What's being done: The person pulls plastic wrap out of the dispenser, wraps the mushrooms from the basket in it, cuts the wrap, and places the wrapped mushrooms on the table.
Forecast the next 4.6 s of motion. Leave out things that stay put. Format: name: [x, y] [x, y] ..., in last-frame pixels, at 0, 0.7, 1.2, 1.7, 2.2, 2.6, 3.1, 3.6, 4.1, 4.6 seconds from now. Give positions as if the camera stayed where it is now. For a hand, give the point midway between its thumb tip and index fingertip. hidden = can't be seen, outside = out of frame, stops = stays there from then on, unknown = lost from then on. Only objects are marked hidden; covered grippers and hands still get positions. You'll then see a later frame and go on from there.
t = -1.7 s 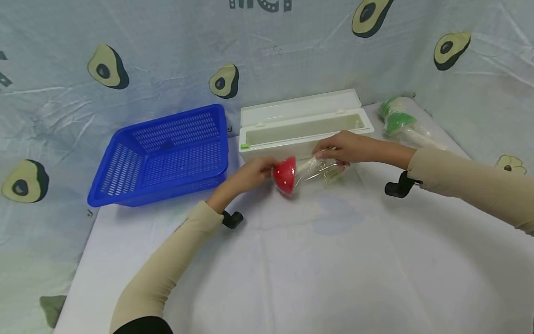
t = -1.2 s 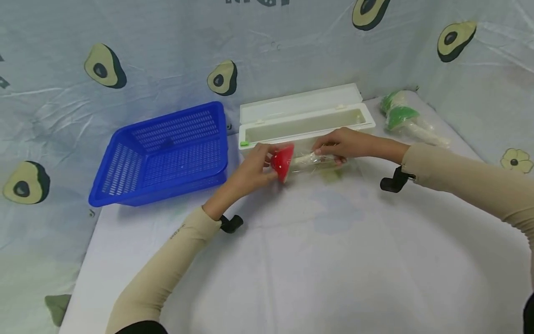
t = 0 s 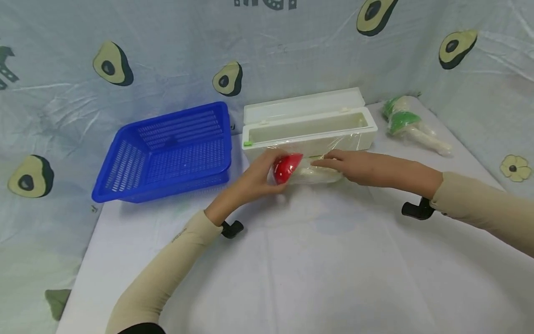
red-capped toy mushroom in clear plastic wrap: [298, 170] [322, 186] [312, 168] [309, 160] [314, 145] [311, 146] [312, 141] [310, 129] [305, 99] [302, 73]
left hand: [285, 170] [308, 197] [300, 167] [294, 164] [287, 149] [281, 140] [285, 131] [295, 134] [292, 97] [289, 72]
right hand: [326, 169] [344, 180] [334, 178] [329, 161] [337, 140] [333, 139] [332, 139] [330, 132] [320, 99] [321, 67]

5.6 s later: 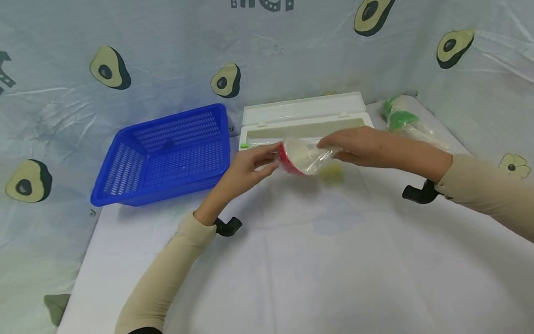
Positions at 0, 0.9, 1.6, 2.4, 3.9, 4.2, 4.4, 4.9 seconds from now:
red-capped toy mushroom in clear plastic wrap: [300, 157] [306, 173] [323, 156] stops
left hand: [278, 155] [252, 144] [259, 144] [260, 140] [258, 141] [261, 141] [261, 143] [267, 150]
right hand: [325, 153] [324, 179] [340, 154] [295, 131] unknown

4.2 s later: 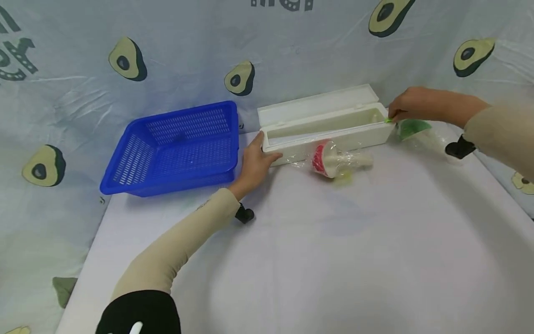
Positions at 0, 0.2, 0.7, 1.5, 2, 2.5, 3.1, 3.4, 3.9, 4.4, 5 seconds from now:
red-capped toy mushroom in clear plastic wrap: [332, 161] [332, 161] [332, 160] [327, 162] [328, 166] [332, 166] [337, 166] [345, 168] [344, 168] [342, 166] [333, 175]
left hand: [272, 141] [272, 143] [278, 150] [316, 151] [319, 173] [319, 171] [329, 155] [339, 156] [340, 157] [343, 162] [330, 160]
right hand: [390, 122] [389, 123] [336, 145] [318, 161] [316, 160] [327, 154] [355, 146] [355, 141] [363, 152] [352, 176] [347, 177]

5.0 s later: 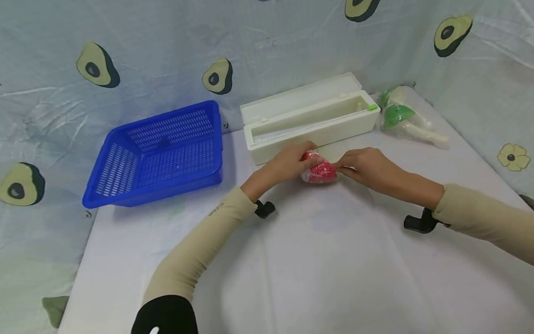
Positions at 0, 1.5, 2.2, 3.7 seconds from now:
red-capped toy mushroom in clear plastic wrap: [320, 169] [316, 159] [312, 165] [305, 156]
left hand: [316, 154] [298, 151] [292, 158] [290, 158]
right hand: [333, 170] [322, 159] [309, 162] [321, 157]

